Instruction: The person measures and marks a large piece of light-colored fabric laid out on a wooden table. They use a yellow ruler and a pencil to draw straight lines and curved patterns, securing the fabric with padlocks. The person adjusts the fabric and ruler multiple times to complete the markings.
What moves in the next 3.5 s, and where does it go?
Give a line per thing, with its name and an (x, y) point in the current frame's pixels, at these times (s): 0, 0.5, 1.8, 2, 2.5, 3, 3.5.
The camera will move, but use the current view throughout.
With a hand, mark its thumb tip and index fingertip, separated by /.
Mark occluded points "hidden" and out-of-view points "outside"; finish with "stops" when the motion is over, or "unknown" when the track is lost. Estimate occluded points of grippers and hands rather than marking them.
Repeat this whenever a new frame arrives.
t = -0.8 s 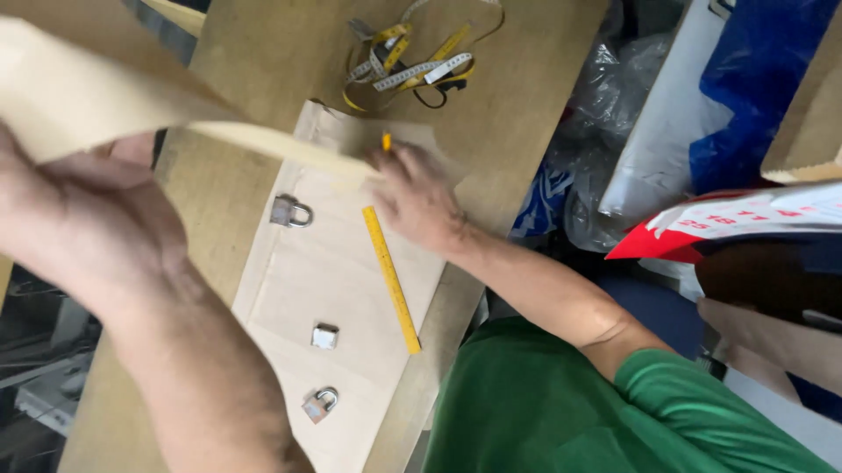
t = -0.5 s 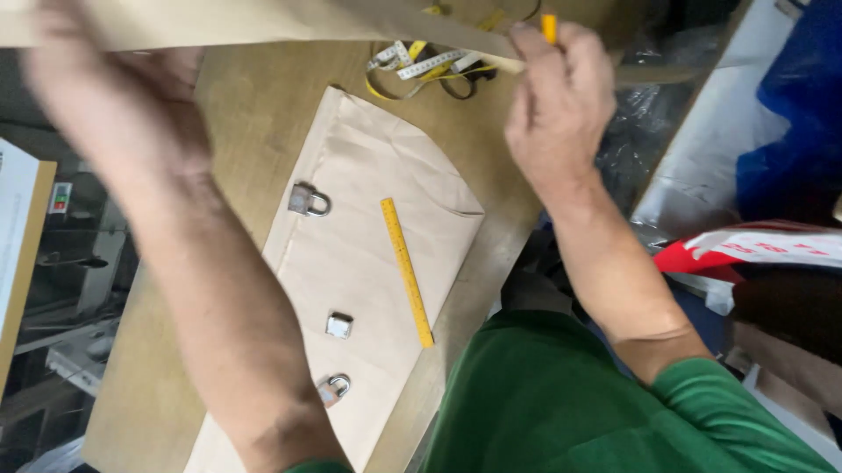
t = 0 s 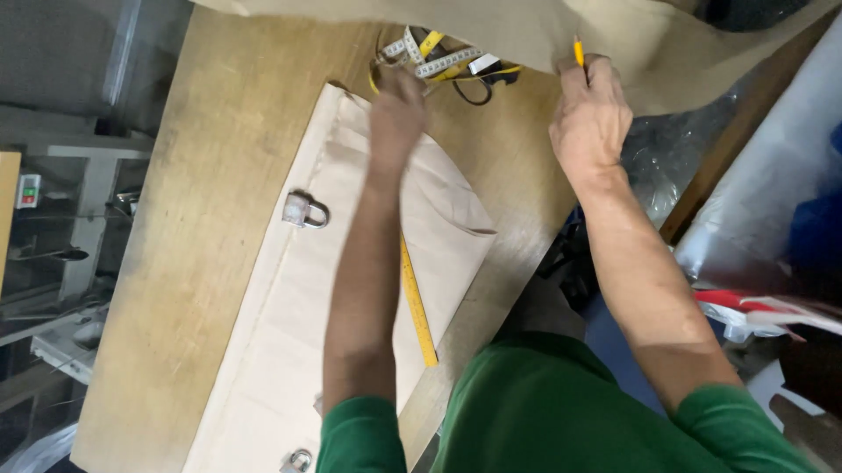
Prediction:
large brown paper pattern: (566, 29) (565, 30) (595, 53) (574, 61) (591, 84) (621, 122) (621, 122)
yellow pencil: (579, 54) (541, 36) (521, 59) (519, 87) (478, 113) (463, 172) (466, 198)
black-handled scissors: (455, 75) (469, 88) (470, 142) (447, 209) (408, 321) (382, 341) (379, 350)
yellow and white measuring tape: (432, 56) (430, 74) (393, 69) (393, 69) hidden hidden hidden
left hand: (408, 67)/(425, 83) (476, 136)/(482, 122) (475, 137)/(436, 113) (451, 213)/(423, 181) (420, 319)/(398, 308) (388, 339)/(371, 334) (407, 373)/(388, 370)
right hand: (578, 97)/(563, 57) (536, 71)/(532, 52) (508, 93)/(516, 89) (507, 112)/(512, 105) (486, 138)/(478, 128) (487, 192)/(474, 178) (398, 324)/(386, 290)

